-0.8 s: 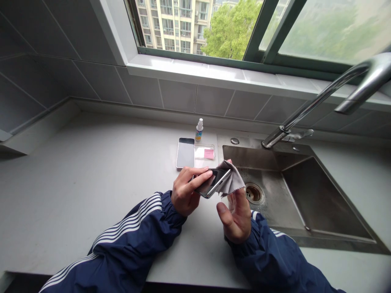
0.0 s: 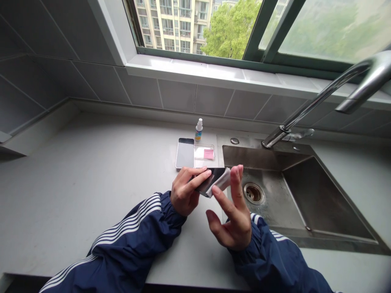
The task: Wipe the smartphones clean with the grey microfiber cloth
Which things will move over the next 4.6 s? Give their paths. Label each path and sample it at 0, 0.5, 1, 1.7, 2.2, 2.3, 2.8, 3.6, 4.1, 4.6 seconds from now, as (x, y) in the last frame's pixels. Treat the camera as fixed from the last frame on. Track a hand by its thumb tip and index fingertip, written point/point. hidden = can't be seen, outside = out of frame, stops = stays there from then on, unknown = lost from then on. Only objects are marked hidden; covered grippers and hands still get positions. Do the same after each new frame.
white smartphone with oval camera module: (211, 180) (212, 179) (211, 180) (211, 182) (205, 177) (204, 176) (205, 180) (207, 186) (209, 194) (210, 190)
grey microfiber cloth: (221, 183) (220, 184) (222, 184) (224, 179) (217, 172) (212, 173) (216, 169) (221, 167) (219, 171) (225, 171)
right hand: (213, 208)/(215, 189) (214, 203)/(214, 186) (216, 200)/(212, 189) (222, 198)/(220, 183) (217, 186)/(218, 166) (215, 185)/(214, 165) (214, 183)/(215, 162) (216, 178)/(217, 159) (213, 182)/(210, 165) (220, 177)/(217, 165)

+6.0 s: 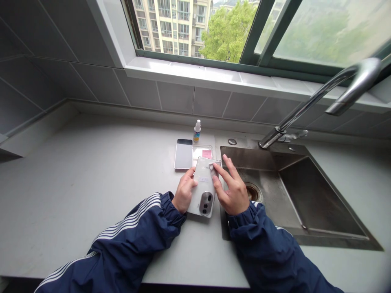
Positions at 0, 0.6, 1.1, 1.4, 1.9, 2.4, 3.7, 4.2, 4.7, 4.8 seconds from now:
white smartphone with oval camera module: (204, 186) (203, 172) (198, 162) (198, 160) (214, 181) (211, 179) (205, 172) (206, 174) (212, 180) (213, 181)
grey microfiber cloth: (216, 168) (223, 173) (218, 188) (209, 192) (228, 201) (227, 196) (219, 169) (212, 173) (216, 168) (216, 169)
left hand: (200, 182)/(206, 169) (200, 171)/(199, 160) (194, 163)/(190, 154) (197, 168)/(195, 157) (205, 179)/(209, 159) (197, 166)/(216, 166) (192, 165)/(213, 170) (192, 166)/(209, 169) unknown
right hand: (217, 177)/(214, 164) (222, 173)/(220, 168) (218, 169)/(212, 178) (217, 168)/(205, 184) (219, 170)/(212, 173) (219, 170)/(212, 170) (222, 178)/(217, 169) (211, 191)/(208, 174) (210, 183)/(222, 160) (206, 186)/(215, 162)

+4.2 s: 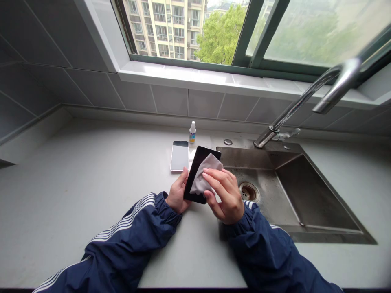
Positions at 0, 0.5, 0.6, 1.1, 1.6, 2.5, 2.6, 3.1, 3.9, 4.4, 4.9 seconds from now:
white smartphone with oval camera module: (202, 175) (207, 180) (209, 181) (194, 170) (205, 179) stops
grey microfiber cloth: (206, 173) (210, 169) (210, 169) (193, 183) (212, 162) (212, 164) (205, 168) (210, 164) (206, 167) (208, 166) (209, 167)
right hand: (206, 192)/(202, 175) (205, 184)/(215, 160) (201, 187)/(209, 163) (194, 201)/(185, 187) (203, 183)/(210, 160) (201, 186)/(212, 161) (193, 196)/(198, 170) (203, 185)/(210, 161) (200, 190)/(202, 165) (201, 187)/(206, 164) (204, 184)/(213, 160)

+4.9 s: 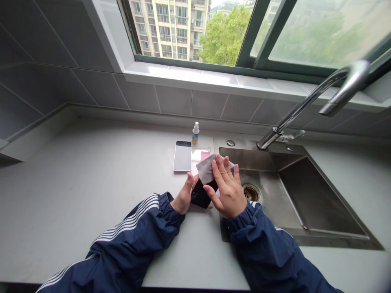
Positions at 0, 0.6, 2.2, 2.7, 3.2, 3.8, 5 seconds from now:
white smartphone with oval camera module: (208, 181) (196, 171) hidden (212, 185) (199, 173) (199, 174) (205, 182)
grey microfiber cloth: (212, 168) (197, 188) (214, 169) (215, 169) (200, 179) (202, 186) (213, 170)
left hand: (191, 172)/(209, 167) (174, 162)/(200, 159) unknown
right hand: (207, 185)/(216, 161) (195, 208)/(190, 194) (205, 188)/(215, 162) (204, 188)/(213, 163) (199, 195)/(197, 176) (207, 196)/(199, 187) (217, 183)/(209, 170)

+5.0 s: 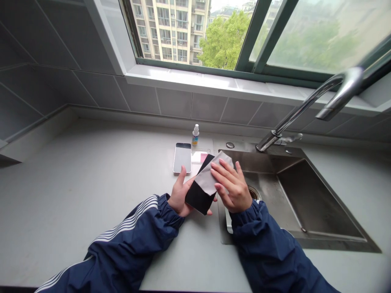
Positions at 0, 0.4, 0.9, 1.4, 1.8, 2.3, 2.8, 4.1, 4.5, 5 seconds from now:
white smartphone with oval camera module: (205, 184) (207, 188) (208, 187) (201, 176) (197, 173) (198, 174) (210, 188) (202, 177) stops
grey microfiber cloth: (213, 173) (212, 171) (207, 174) (197, 181) (193, 188) (189, 191) (214, 172) (199, 182) (201, 179) (201, 178)
left hand: (184, 167)/(210, 170) (193, 172)/(212, 171) (190, 172)/(208, 168) (176, 166)/(201, 166) (172, 164)/(202, 162) (174, 164)/(202, 164) (190, 172)/(215, 172) (180, 165)/(208, 171) (182, 166)/(207, 170) (182, 167)/(205, 166)
right hand: (216, 185)/(209, 172) (206, 187)/(212, 163) (199, 196)/(202, 170) (193, 208)/(189, 186) (191, 221)/(185, 196) (189, 223)/(184, 193) (209, 185)/(214, 162) (190, 214)/(188, 185) (196, 203)/(193, 180) (194, 205)/(192, 180)

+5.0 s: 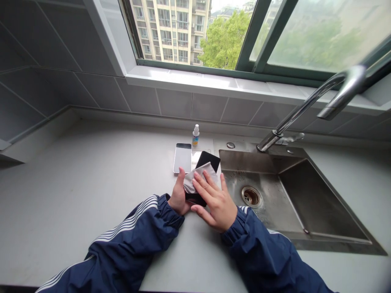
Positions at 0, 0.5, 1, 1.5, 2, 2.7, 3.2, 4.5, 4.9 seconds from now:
grey microfiber cloth: (201, 178) (195, 188) (203, 177) (200, 192) (208, 172) (195, 183) (192, 189) (200, 177) (202, 176)
left hand: (183, 167)/(205, 166) (175, 164)/(201, 164) (178, 165)/(203, 166) (176, 163)/(201, 160) (179, 165)/(206, 167) (176, 164)/(200, 163) (178, 165)/(204, 166) (193, 175)/(213, 173) (189, 171)/(211, 172)
right hand: (194, 205)/(193, 180) (196, 212)/(189, 197) (211, 191)/(202, 176) (209, 208)/(197, 204) (220, 186)/(210, 170) (197, 205)/(193, 182) (191, 222)/(187, 193) (201, 201)/(197, 178) (204, 194)/(199, 176)

